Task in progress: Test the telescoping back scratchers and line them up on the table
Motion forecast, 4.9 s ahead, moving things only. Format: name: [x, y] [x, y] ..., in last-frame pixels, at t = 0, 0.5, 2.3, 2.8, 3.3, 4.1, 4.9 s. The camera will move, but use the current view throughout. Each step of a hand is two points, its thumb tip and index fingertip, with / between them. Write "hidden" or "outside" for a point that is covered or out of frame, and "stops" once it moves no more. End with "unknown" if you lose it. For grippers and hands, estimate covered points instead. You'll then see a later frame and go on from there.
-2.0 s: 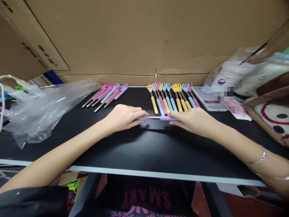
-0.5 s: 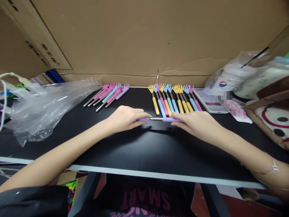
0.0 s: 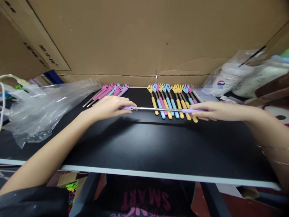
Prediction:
purple telescoping back scratcher: [162, 110] [159, 118] [157, 113] [155, 107] [156, 120] [154, 105] [158, 106]
left hand: [132, 112]/[134, 108] [141, 118]/[143, 115] [139, 115]/[141, 111] [130, 109]/[131, 106] [146, 122]/[148, 118] [130, 107]/[131, 105] [133, 107]/[134, 104]
right hand: [190, 115]/[192, 120] [171, 119]/[172, 117] [176, 116]/[175, 115] [182, 110]/[182, 109] [167, 123]/[167, 120] [182, 109]/[183, 108] [186, 111]/[185, 112]

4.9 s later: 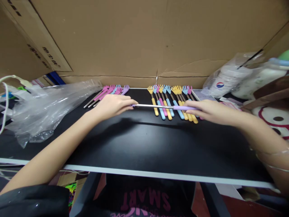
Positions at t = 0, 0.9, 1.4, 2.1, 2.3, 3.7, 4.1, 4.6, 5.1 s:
purple telescoping back scratcher: [158, 107] [157, 119] [160, 102] [157, 118] [156, 115] [157, 109] [156, 109] [157, 120] [156, 104]
left hand: [133, 107]/[134, 105] [145, 121]/[147, 117] [130, 106]/[131, 102] [145, 121]/[145, 118] [139, 116]/[139, 114] [129, 112]/[127, 112] [131, 111]/[130, 110] [144, 123]/[143, 120] [127, 105]/[124, 102]
right hand: [185, 112]/[184, 113] [170, 123]/[171, 119] [191, 105]/[188, 104] [170, 123]/[170, 119] [177, 118]/[176, 115] [186, 111]/[186, 112] [180, 113]/[182, 113] [170, 124]/[171, 120] [186, 109]/[187, 107]

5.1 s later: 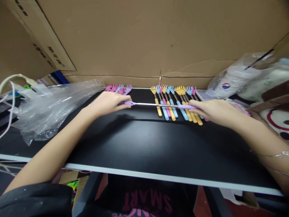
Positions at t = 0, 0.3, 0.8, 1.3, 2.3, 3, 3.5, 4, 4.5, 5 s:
purple telescoping back scratcher: [160, 105] [156, 108] [160, 122] [160, 109] [159, 120] [159, 110] [160, 123] [156, 117] [152, 133] [148, 122]
left hand: [130, 105]/[127, 102] [131, 107]/[128, 105] [147, 123]/[145, 120] [132, 112]/[128, 112] [144, 122]/[143, 119] [132, 111]/[128, 109] [147, 124]/[146, 122] [139, 104]/[138, 103] [143, 112]/[141, 107] [131, 103]/[130, 95]
right hand: [191, 110]/[191, 109] [183, 114]/[187, 113] [173, 126]/[175, 121] [187, 114]/[187, 114] [174, 124]/[175, 119] [187, 114]/[188, 112] [171, 126]/[174, 122] [171, 132]/[163, 125] [165, 167]/[154, 144] [160, 148]/[150, 131]

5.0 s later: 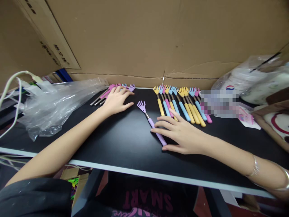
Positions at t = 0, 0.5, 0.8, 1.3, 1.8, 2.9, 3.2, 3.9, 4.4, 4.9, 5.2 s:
purple telescoping back scratcher: [151, 122] [148, 104] [152, 99] stops
purple handle grip: [129, 92] [129, 92] [129, 92] [131, 94] [149, 102] [192, 109] [189, 112] [190, 113] [188, 113] [202, 98] [187, 112]
purple claw on metal rod: [127, 92] [127, 92] [127, 92] [127, 92] [127, 92] [127, 92] [127, 92] [139, 112] [146, 115] [143, 107] [144, 107]
left hand: [133, 103]/[133, 95] [124, 100]/[125, 93] [124, 100]/[124, 94] [126, 99]/[125, 97] [140, 102]/[138, 101] [124, 98]/[122, 95] [123, 99]/[119, 95] [139, 109]/[141, 107] [143, 115]/[142, 112] [144, 108]/[143, 106] [143, 108]/[144, 106]
right hand: [162, 148]/[152, 131] [151, 120]/[149, 109] [150, 112]/[151, 103] [161, 123]/[160, 118] [168, 119]/[164, 113] [194, 92]/[187, 103] [189, 96]/[183, 105] [186, 98]/[181, 108] [186, 99]/[181, 109] [197, 88]/[194, 95] [178, 111]/[183, 111]

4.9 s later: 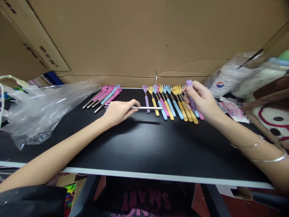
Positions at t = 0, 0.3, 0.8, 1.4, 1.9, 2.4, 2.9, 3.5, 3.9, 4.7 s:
purple handle grip: [191, 96] [179, 109] [177, 110] [176, 111] [176, 115] [176, 113] [176, 114] [175, 116] [176, 118] [172, 112]
purple claw on metal rod: [134, 107] [135, 107] [135, 108] [135, 109] [134, 110] [136, 110] [138, 114] [134, 111] [135, 112] [131, 108]
left hand: [137, 108]/[136, 106] [137, 109]/[137, 106] [137, 109]/[138, 107] [137, 110]/[141, 107] [138, 111]/[141, 106] [139, 113]/[140, 110] [141, 116]/[141, 116] [139, 113]/[140, 108] [140, 113]/[141, 110] [137, 109]/[137, 106]
right hand: [187, 86]/[185, 93] [171, 109]/[176, 109] [168, 112]/[172, 111] [167, 113]/[171, 111] [167, 116]/[168, 122] [166, 115]/[171, 113] [167, 115]/[175, 113] [164, 118]/[166, 117] [164, 120]/[169, 123] [177, 113]/[175, 119]

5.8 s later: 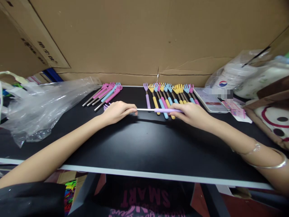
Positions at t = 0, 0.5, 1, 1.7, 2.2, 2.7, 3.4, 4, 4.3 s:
purple handle grip: [169, 110] [170, 108] [180, 103] [178, 105] [177, 108] [178, 108] stops
purple claw on metal rod: [136, 109] [135, 106] [137, 104] [135, 103] [134, 103] [135, 106] [136, 107] [138, 109] [139, 109]
left hand: [137, 109]/[135, 114] [137, 108]/[136, 106] [132, 104]/[128, 104] [131, 104]/[130, 102] [129, 104]/[129, 101] [131, 106]/[129, 106] [132, 107]/[130, 107] [135, 110]/[133, 113] [136, 111]/[133, 115]
right hand: [170, 112]/[170, 113] [170, 111]/[175, 108] [181, 105]/[185, 105] [179, 108]/[181, 107] [177, 110]/[178, 114] [176, 110]/[181, 113] [176, 110]/[179, 109] [178, 108]/[178, 105] [177, 108]/[180, 104]

